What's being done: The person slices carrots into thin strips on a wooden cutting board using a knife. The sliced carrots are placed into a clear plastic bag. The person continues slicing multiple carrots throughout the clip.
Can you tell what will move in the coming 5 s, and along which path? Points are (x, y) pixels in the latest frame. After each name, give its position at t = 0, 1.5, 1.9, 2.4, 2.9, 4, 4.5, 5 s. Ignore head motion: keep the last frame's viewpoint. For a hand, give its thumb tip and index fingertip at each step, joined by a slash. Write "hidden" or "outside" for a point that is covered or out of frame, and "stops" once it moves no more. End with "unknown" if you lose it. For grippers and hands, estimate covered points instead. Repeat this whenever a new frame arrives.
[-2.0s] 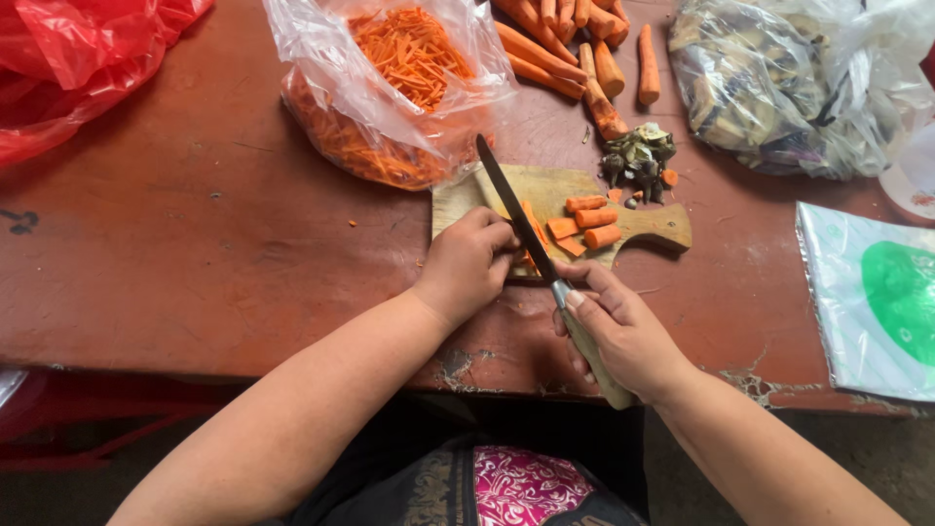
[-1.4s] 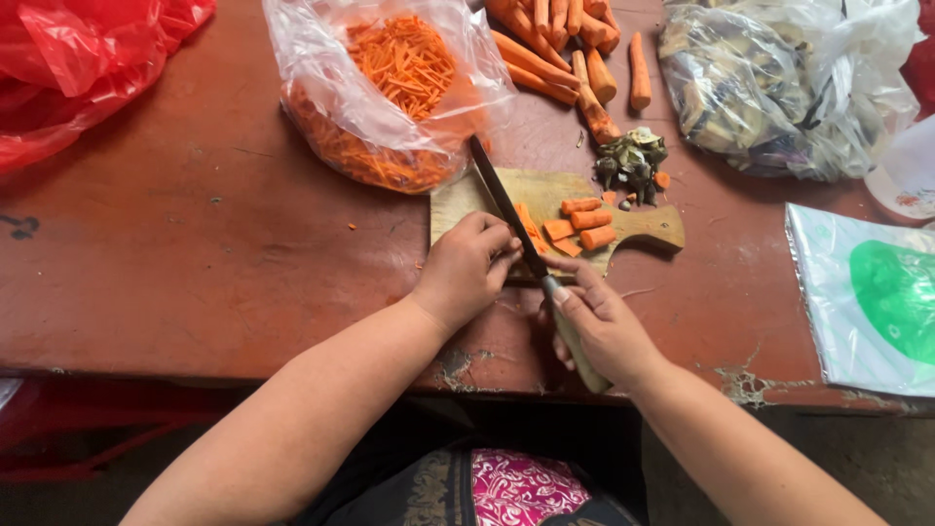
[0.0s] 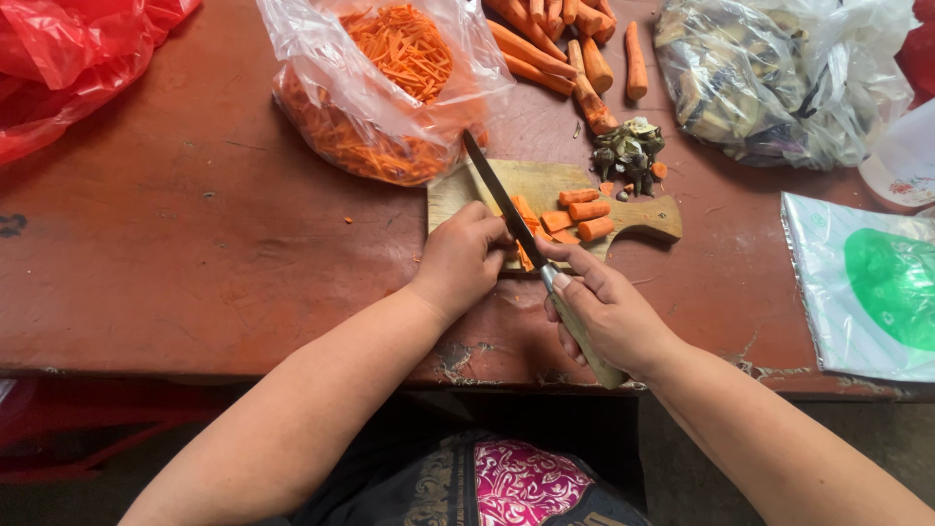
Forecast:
stack of carrot slices: (516, 241) (502, 225) (515, 222) (513, 223) (507, 229) (515, 238) stops
left hand: (499, 249)/(506, 242) (487, 230)/(491, 217) (513, 250)/(512, 233) (499, 239)/(500, 214) (499, 241)/(493, 230) (506, 246)/(500, 244) stops
right hand: (558, 281)/(534, 246) (562, 273)/(541, 229) (575, 286)/(564, 238) (574, 289)/(560, 242) (559, 300)/(542, 256) (555, 292)/(534, 253) stops

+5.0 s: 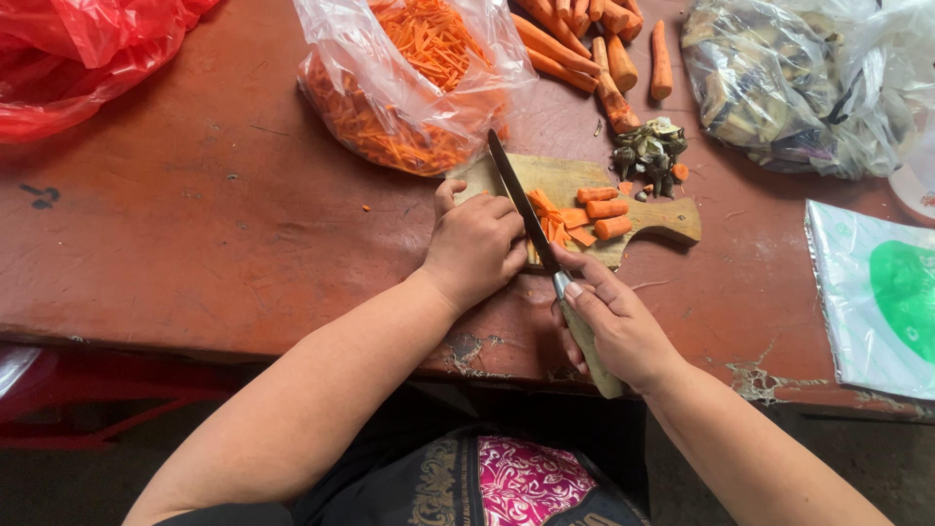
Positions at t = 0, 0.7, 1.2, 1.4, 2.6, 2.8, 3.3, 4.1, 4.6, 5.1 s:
knife with wooden handle: (552, 266) (552, 264) (552, 263) (551, 266) (554, 263) (550, 258) (555, 255) (563, 251) stops
right hand: (572, 292)/(551, 252) (571, 297)/(553, 252) (572, 295)/(554, 253) (570, 298)/(552, 255) (576, 293)/(556, 254) (571, 287)/(553, 250) (575, 280)/(551, 243) (590, 271)/(563, 235) (584, 273)/(561, 239) (591, 275)/(568, 237)

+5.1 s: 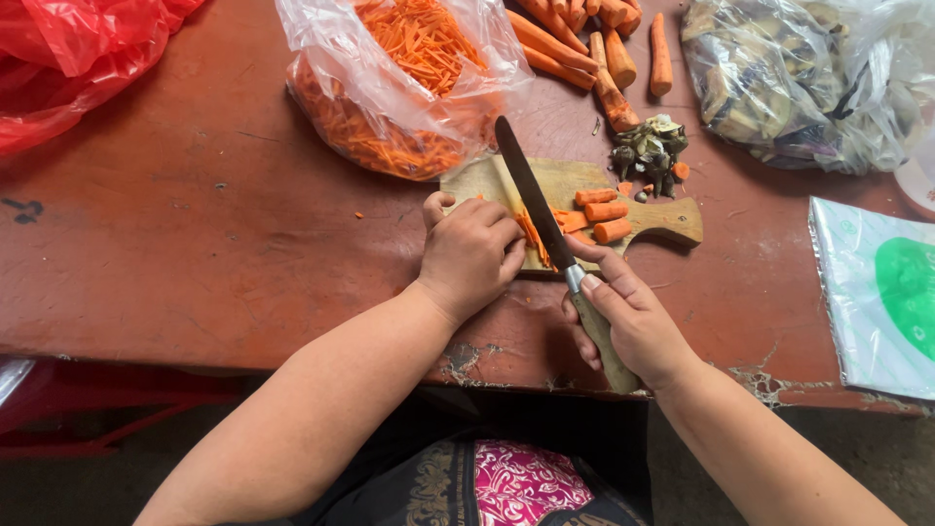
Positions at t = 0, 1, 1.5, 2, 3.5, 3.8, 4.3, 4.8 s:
left hand: (520, 241)/(512, 242) (522, 241)/(517, 240) (522, 242)/(515, 241) (522, 240)/(516, 241) (518, 241)/(510, 235) (499, 237)/(503, 226) (513, 241)/(515, 237) (518, 234)/(518, 229)

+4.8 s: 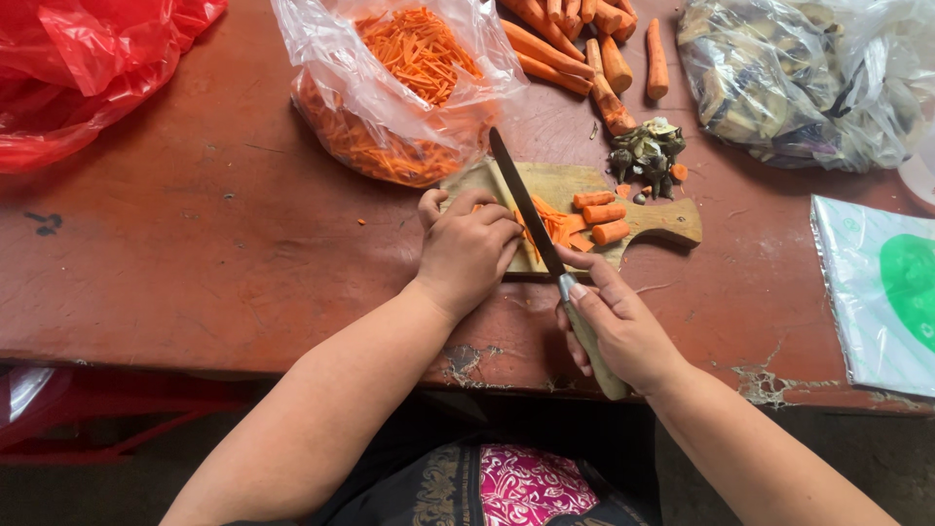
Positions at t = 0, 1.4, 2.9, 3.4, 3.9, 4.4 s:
knife with wooden handle: (555, 264) (543, 266) (544, 277) (548, 279) (547, 277) (533, 266)
stack of carrot slices: (524, 229) (532, 229) (544, 227) stops
flat carrot slice: hidden hidden (490, 230) (509, 232) (516, 235) hidden
left hand: (516, 238)/(516, 233) (516, 242)/(512, 234) (477, 240)/(483, 222) (503, 243)/(506, 222) (511, 246)/(513, 234) (510, 245)/(508, 235)
right hand: (576, 291)/(556, 254) (561, 294)/(540, 255) (561, 300)/(542, 264) (567, 304)/(548, 269) (566, 308)/(548, 268) (551, 297)/(533, 257)

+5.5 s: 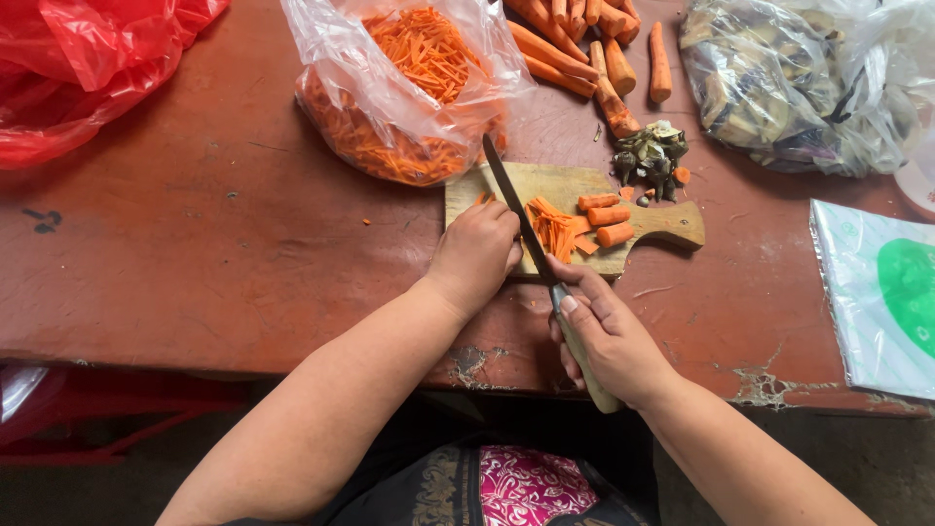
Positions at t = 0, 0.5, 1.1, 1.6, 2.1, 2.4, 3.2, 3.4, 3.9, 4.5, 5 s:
knife with wooden handle: (546, 273) (548, 266) (557, 260) (544, 282) (544, 282) (553, 280) (538, 269) (547, 271) (535, 260) (531, 256) (540, 278)
small carrot slices: (482, 199) (482, 199) (482, 199) (487, 205) (496, 206) (506, 219) (514, 227) (516, 229) hidden hidden (498, 235)
left hand: (515, 244)/(511, 237) (515, 242)/(512, 231) (519, 235)/(511, 229) (473, 213)/(480, 188) (493, 224)/(492, 206) (506, 235)/(500, 226) (515, 244)/(508, 239) (516, 242)/(508, 235) (514, 243)/(507, 235) (512, 241)/(505, 235) (487, 240)/(490, 230)
right hand: (568, 306)/(549, 267) (570, 296)/(551, 256) (575, 287)/(558, 249) (564, 308)/(546, 266) (563, 309)/(546, 267) (567, 306)/(551, 266) (554, 296)/(537, 260) (562, 297)/(543, 260) (551, 285)/(534, 247) (550, 280)/(532, 243) (557, 307)/(540, 269)

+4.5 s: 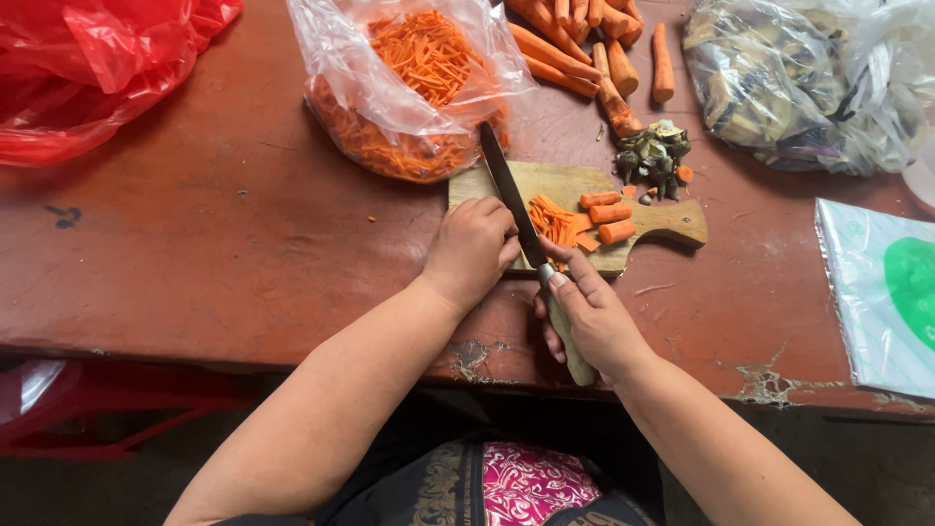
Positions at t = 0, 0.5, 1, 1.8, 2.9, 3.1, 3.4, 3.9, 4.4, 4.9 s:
knife with wooden handle: (536, 256) (544, 277) (543, 280) (536, 272) (547, 264) (549, 260) (547, 260) (589, 267) (640, 268) (642, 257)
stack of carrot slices: (554, 222) (554, 222) (554, 222) (554, 222) (554, 222) (554, 222) (554, 222) (554, 222) (560, 242) (553, 251)
left hand: (517, 241)/(511, 235) (492, 241)/(495, 230) (509, 242)/(503, 232) (513, 240)/(507, 233) (506, 212)/(514, 191) (513, 236)/(536, 213) (518, 250)/(541, 219) (559, 159)/(579, 138) (583, 252)/(574, 209) (567, 227)/(567, 215)
right hand: (555, 279)/(537, 243) (562, 305)/(545, 268) (560, 310)/(544, 270) (553, 299)/(536, 264) (561, 305)/(555, 274) (561, 316)/(556, 272) (560, 317)/(551, 273) (598, 322)/(595, 273) (640, 314)/(642, 273) (640, 311)/(645, 272)

